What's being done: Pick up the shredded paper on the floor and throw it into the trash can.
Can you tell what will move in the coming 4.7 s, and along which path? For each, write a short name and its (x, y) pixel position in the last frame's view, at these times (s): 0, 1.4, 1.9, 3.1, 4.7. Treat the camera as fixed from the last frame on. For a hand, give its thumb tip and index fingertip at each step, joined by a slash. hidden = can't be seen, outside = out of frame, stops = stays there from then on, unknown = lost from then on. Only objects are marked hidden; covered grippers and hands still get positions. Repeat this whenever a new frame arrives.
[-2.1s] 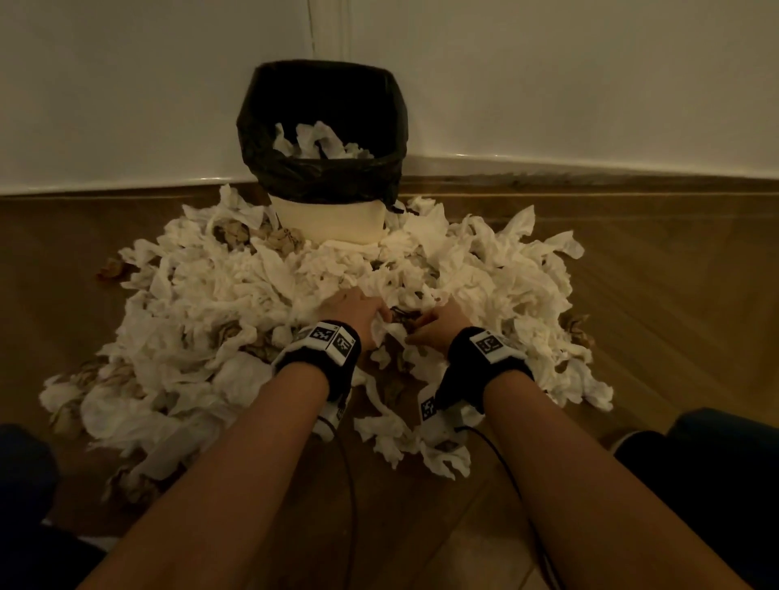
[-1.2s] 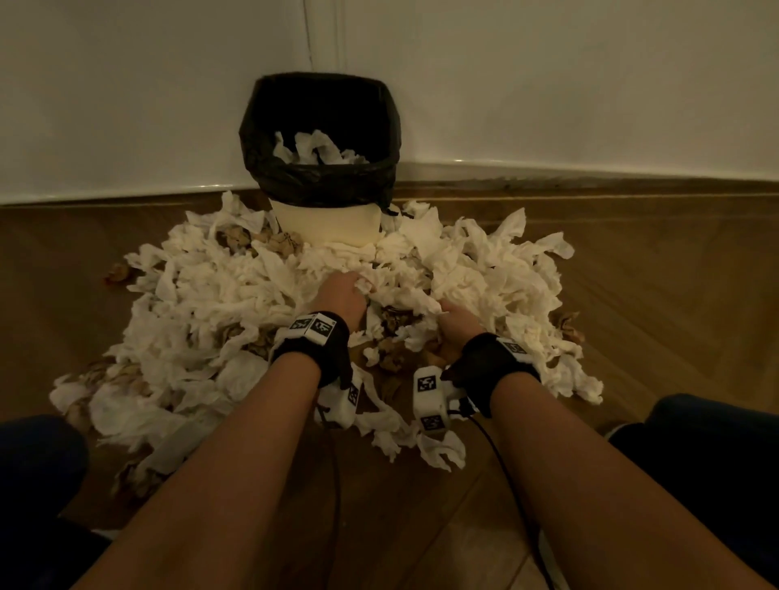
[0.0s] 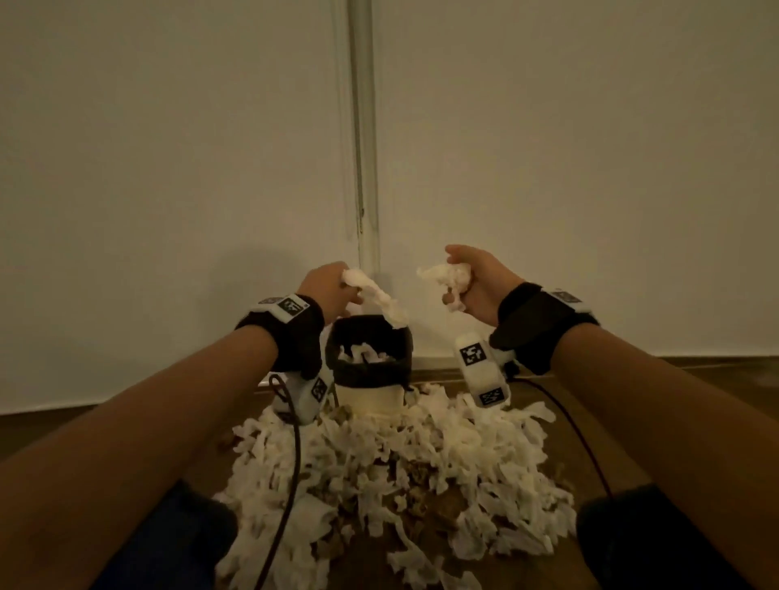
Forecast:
long white paper strip: (375, 297) (373, 344) (323, 366) (315, 351) hidden
small white paper wad: (448, 279) (427, 299) (432, 291) (397, 344) hidden
left hand: (361, 285)/(360, 286) (353, 289)/(355, 263) (329, 327)/(340, 311) (317, 334)/(319, 335) (423, 559)/(415, 514)
right hand: (445, 256)/(444, 262) (414, 283)/(410, 277) (416, 283)/(413, 272) (392, 330)/(385, 329) (445, 489)/(441, 492)

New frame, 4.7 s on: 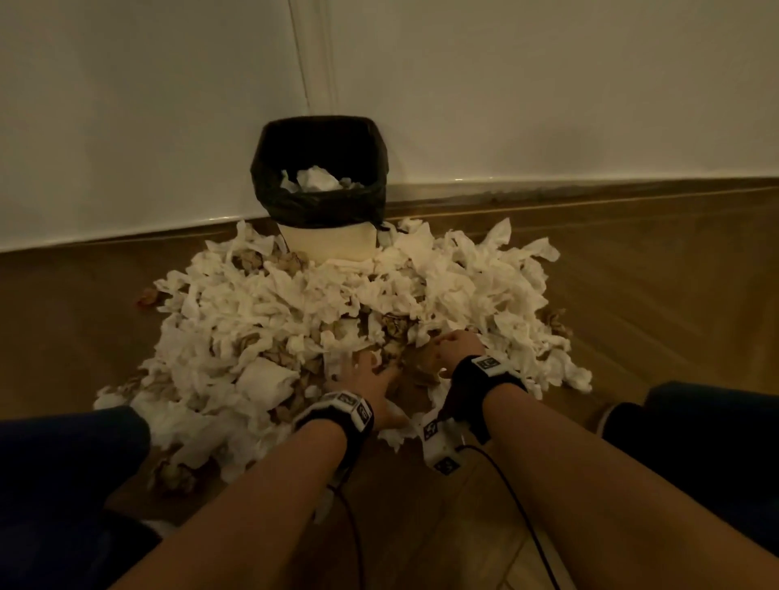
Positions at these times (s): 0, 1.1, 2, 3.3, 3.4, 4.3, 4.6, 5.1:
bunch of twisted white paper shreds: (399, 429) (348, 375) (328, 336) (246, 17) (244, 19) (289, 150) hidden hidden
bunch of white and brown paper: hidden (402, 347) (397, 362) outside outside (352, 159) (342, 178) (342, 178)
left hand: (404, 419)/(394, 372) (343, 348)/(346, 370) (329, 323)/(334, 324) (257, 3)/(254, 16) (254, 2)/(252, 15) (248, 99)/(280, 130) (249, 102)/(272, 109) (391, 293)/(405, 303)
right hand: (431, 349)/(426, 352) (403, 353)/(402, 333) (391, 329)/(383, 324) outside outside (390, 85)/(377, 120) (408, 102)/(379, 114) (446, 299)/(429, 303)

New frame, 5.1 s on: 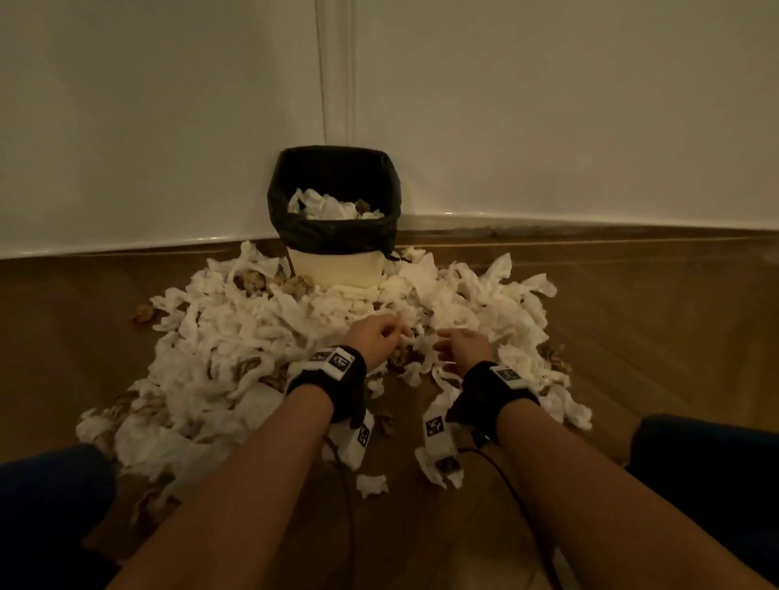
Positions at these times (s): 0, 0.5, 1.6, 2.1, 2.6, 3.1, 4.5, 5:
small white paper scrap: (371, 485) (371, 485) (361, 462) (366, 444) (358, 310) hidden hidden hidden
crumpled white paper piece: (432, 468) (432, 468) (427, 452) (414, 414) (401, 296) (388, 176) (366, 197) (366, 197)
left hand: (397, 326)/(411, 337) (414, 470)/(407, 414) (345, 483)/(375, 434) (369, 454)/(374, 435) (369, 303)/(369, 292) (318, 161)/(331, 148) (413, 370)/(404, 345) (409, 378)/(410, 357)
right hand: (451, 334)/(434, 337) (418, 441)/(436, 399) (429, 457)/(427, 448) (415, 424)/(418, 419) (404, 301)/(398, 287) (397, 168)/(387, 164) (434, 354)/(432, 350) (463, 379)/(458, 366)

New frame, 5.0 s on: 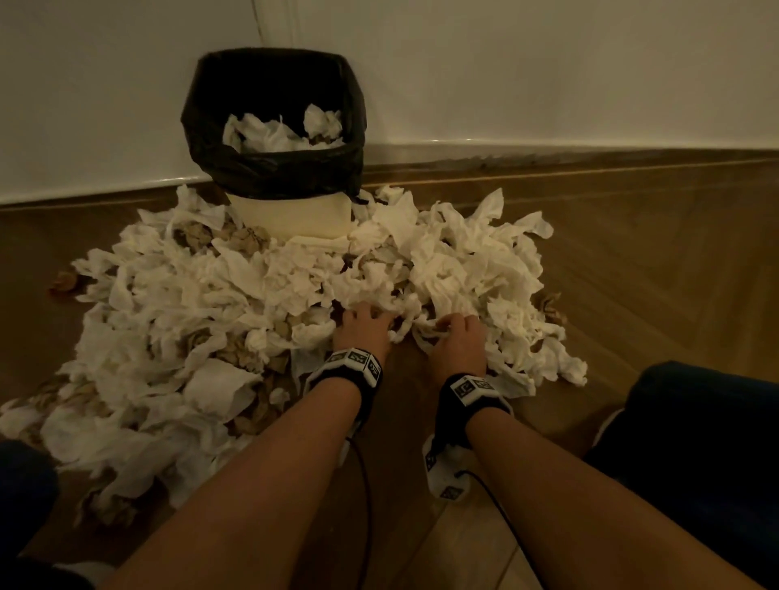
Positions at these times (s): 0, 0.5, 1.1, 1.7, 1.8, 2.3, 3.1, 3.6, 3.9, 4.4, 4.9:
small bunch of white paper shreds: hidden hidden (370, 319) (349, 279) (345, 272) (298, 154) (272, 98) (289, 122) stops
large bunch of white paper strips: (432, 326) (427, 328) (427, 324) (448, 281) (453, 265) (472, 118) (324, 107) (355, 98) stops
left hand: (387, 339)/(387, 315) (369, 316)/(388, 288) (375, 296)/(373, 306) (368, 272)/(369, 274) (365, 265)/(366, 268) (314, 120)/(316, 129) (217, 10)/(252, 66) (254, 99)/(278, 111) (347, 227)/(363, 240) (441, 359)/(456, 338) (459, 399)/(490, 358)
right hand: (447, 338)/(441, 324) (411, 345)/(421, 312) (424, 322)/(411, 322) (453, 282)/(441, 274) (464, 261)/(446, 258) (470, 117)/(483, 120) (349, 58)/(327, 93) (405, 125)/(389, 121) (425, 229)/(420, 233) (497, 308)/(487, 310) (556, 318)/(546, 311)

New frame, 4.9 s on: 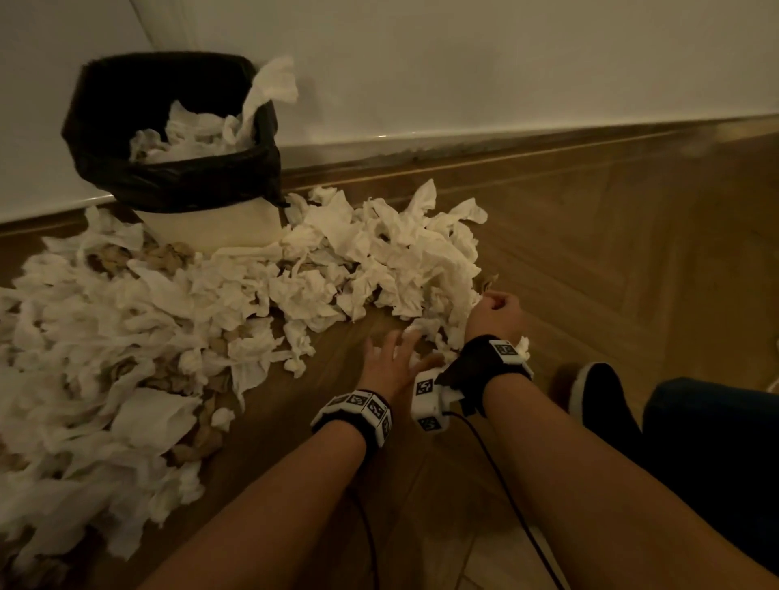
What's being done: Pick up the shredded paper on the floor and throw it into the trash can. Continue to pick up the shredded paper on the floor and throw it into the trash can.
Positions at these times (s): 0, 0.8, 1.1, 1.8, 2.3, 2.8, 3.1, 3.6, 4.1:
torn white paper strip: (425, 335) (417, 366) (409, 347) (381, 322) (320, 276) (275, 240) (227, 143) outside hidden
handful of crumpled white paper: hidden (472, 312) (462, 306) (457, 285) (425, 215) (399, 185) (374, 131) outside hidden
left hand: (411, 393)/(436, 348) (397, 348)/(407, 349) (392, 332)/(394, 322) (361, 312)/(364, 303) (299, 263)/(315, 259) (271, 249)/(278, 231) (209, 133)/(223, 105) outside unknown
right hand: (493, 300)/(484, 295) (495, 300)/(493, 280) (473, 305)/(476, 294) (469, 285)/(474, 260) (412, 238)/(415, 209) (398, 176)/(391, 187) (376, 80)/(354, 101) unknown

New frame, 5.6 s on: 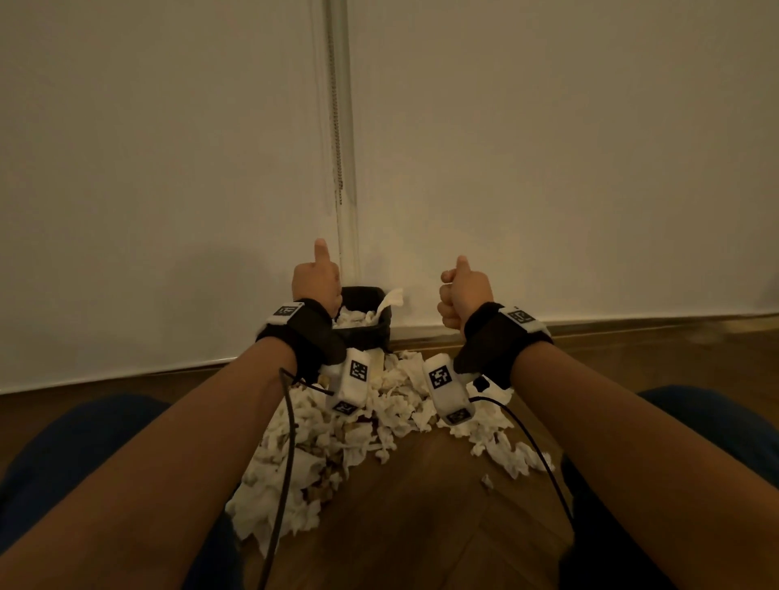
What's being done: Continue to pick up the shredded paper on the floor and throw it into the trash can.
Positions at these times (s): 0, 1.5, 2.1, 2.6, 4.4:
large bunch of white paper strips: (388, 300) (348, 311) (356, 318) stops
left hand: (315, 235)/(330, 277) (342, 324)/(337, 320) (370, 316)/(365, 329) (389, 408)/(399, 397) (362, 401)/(363, 395)
right hand: (462, 256)/(447, 279) (352, 319)/(358, 319) (400, 296)/(394, 297) (430, 373)/(429, 378) (431, 376)/(424, 384)

